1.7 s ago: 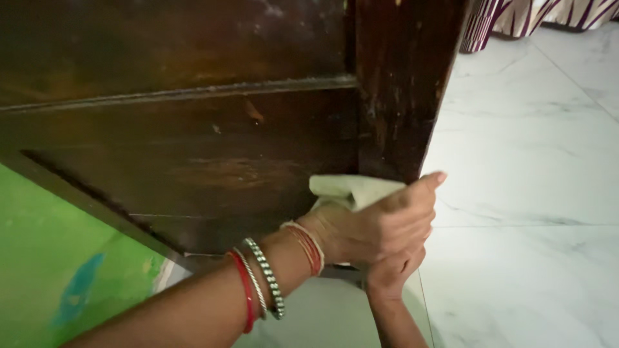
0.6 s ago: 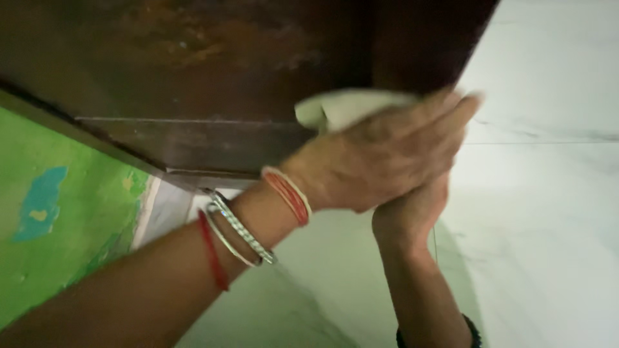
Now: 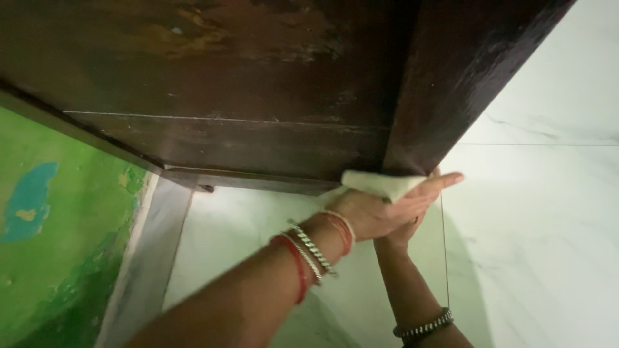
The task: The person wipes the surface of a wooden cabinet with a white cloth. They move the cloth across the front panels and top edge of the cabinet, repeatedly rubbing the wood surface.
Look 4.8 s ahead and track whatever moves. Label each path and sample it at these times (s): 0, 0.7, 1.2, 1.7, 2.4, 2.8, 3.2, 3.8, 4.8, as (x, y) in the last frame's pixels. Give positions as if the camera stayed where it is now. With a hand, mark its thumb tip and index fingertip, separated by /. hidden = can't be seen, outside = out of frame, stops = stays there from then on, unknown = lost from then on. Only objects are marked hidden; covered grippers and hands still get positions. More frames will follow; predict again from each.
white cloth: (382, 186) (368, 128) outside hidden hidden hidden hidden hidden hidden
left hand: (393, 197)/(413, 179) (415, 171)/(467, 158) unknown
right hand: (417, 179)/(468, 183) (451, 160)/(429, 147) unknown

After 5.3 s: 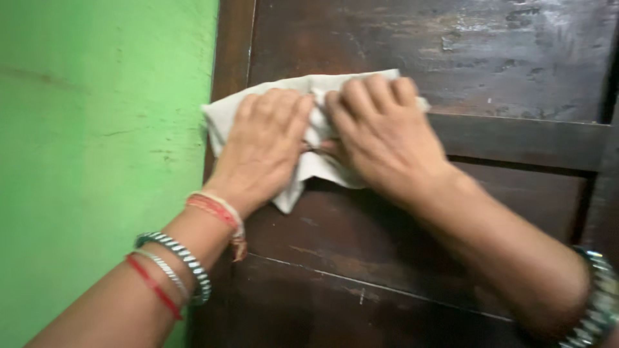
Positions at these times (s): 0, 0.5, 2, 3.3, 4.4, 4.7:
white cloth: (314, 130) (478, 149) (253, 206) outside outside outside
left hand: (305, 143)/(309, 96) (456, 151)/(484, 104) (257, 236)/(222, 198) outside (606, 226)/outside outside
right hand: (322, 143)/(343, 95) (486, 166)/(521, 104) (233, 220)/(222, 183) outside outside outside

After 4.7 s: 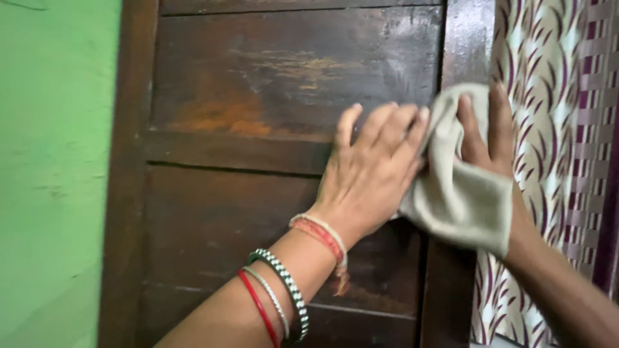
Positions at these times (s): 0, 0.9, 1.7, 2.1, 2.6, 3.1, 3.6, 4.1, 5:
white cloth: (450, 169) (412, 337) (394, 330) outside (416, 274) (414, 211) (415, 188) (413, 177) (428, 200)
left hand: (419, 163)/(426, 114) outside/(445, 324) outside/(426, 316) outside (431, 299)/(447, 245) (430, 233)/(445, 180) (432, 202)/(447, 152) (433, 187)/(444, 143) (456, 201)/(460, 168)
right hand: (414, 180)/(433, 121) outside/(462, 326) outside/(446, 320) outside (433, 303)/(456, 255) (434, 236)/(458, 193) (439, 202)/(461, 160) (441, 186)/(459, 149) (453, 220)/(466, 184)

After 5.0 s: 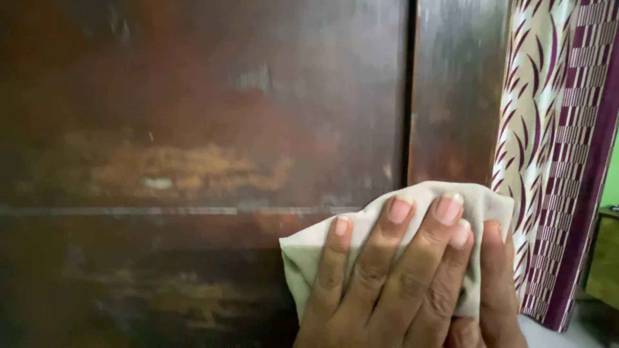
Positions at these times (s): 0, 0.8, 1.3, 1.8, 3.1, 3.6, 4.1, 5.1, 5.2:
white cloth: (401, 256) (449, 307) (428, 214) outside outside outside outside (458, 267) (455, 293)
right hand: (440, 273)/(453, 207) (410, 269)/(419, 222) (436, 205)/(449, 143) (512, 24)/outside unknown

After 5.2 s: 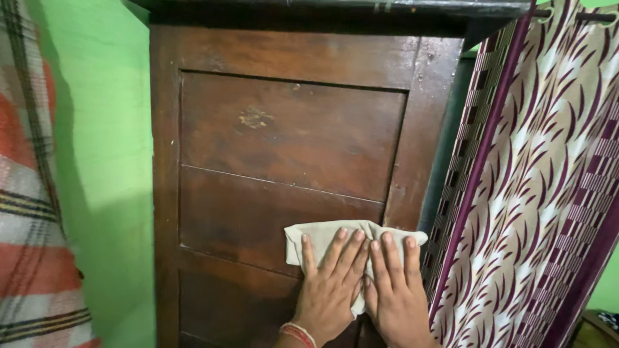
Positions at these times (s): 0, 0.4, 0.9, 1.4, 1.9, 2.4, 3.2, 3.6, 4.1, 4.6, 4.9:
white cloth: (356, 256) (374, 166) (388, 154) (390, 67) (289, 49) (173, 39) (114, 64) (129, 112) (133, 173) (153, 215) (173, 246)
left hand: (362, 278)/(367, 240) (380, 196)/(385, 149) (395, 178)/(406, 130) (389, 85)/(408, 25) (291, 72)/(289, 13) (175, 61)/(159, 2) (118, 101)/(78, 56) (132, 153)/(101, 117) (144, 217)/(113, 180) (159, 252)/(132, 218) (165, 280)/(152, 244)
right hand: (368, 277)/(378, 242) (378, 191)/(399, 148) (400, 170)/(420, 127) (394, 77)/(424, 23) (289, 56)/(299, 3) (179, 46)/outside (89, 74)/(60, 29) (103, 126)/(74, 88) (114, 191)/(84, 156) (134, 244)/(113, 203) (167, 271)/(151, 233)

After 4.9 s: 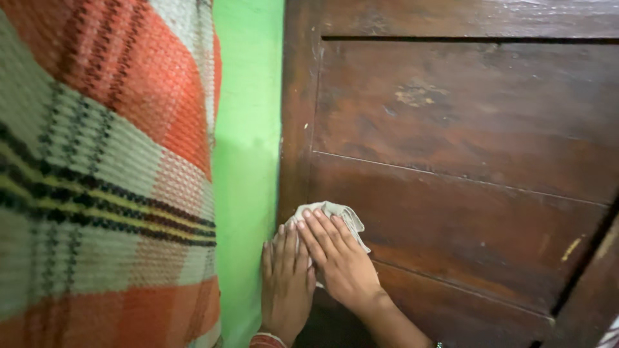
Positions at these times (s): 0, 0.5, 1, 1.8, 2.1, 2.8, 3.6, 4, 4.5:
white cloth: (321, 235) (411, 302) (530, 340) (333, 290) (375, 301) outside outside outside outside
left hand: (312, 268)/(300, 232) (401, 333)/(396, 292) outside/(529, 325) (313, 305)/(323, 270) (353, 315)/(370, 278) (575, 304)/(563, 299) outside outside outside
right hand: (318, 260)/(304, 221) (427, 324)/(409, 280) outside/(541, 320) (339, 299)/(334, 263) (397, 309)/(387, 273) outside outside outside outside

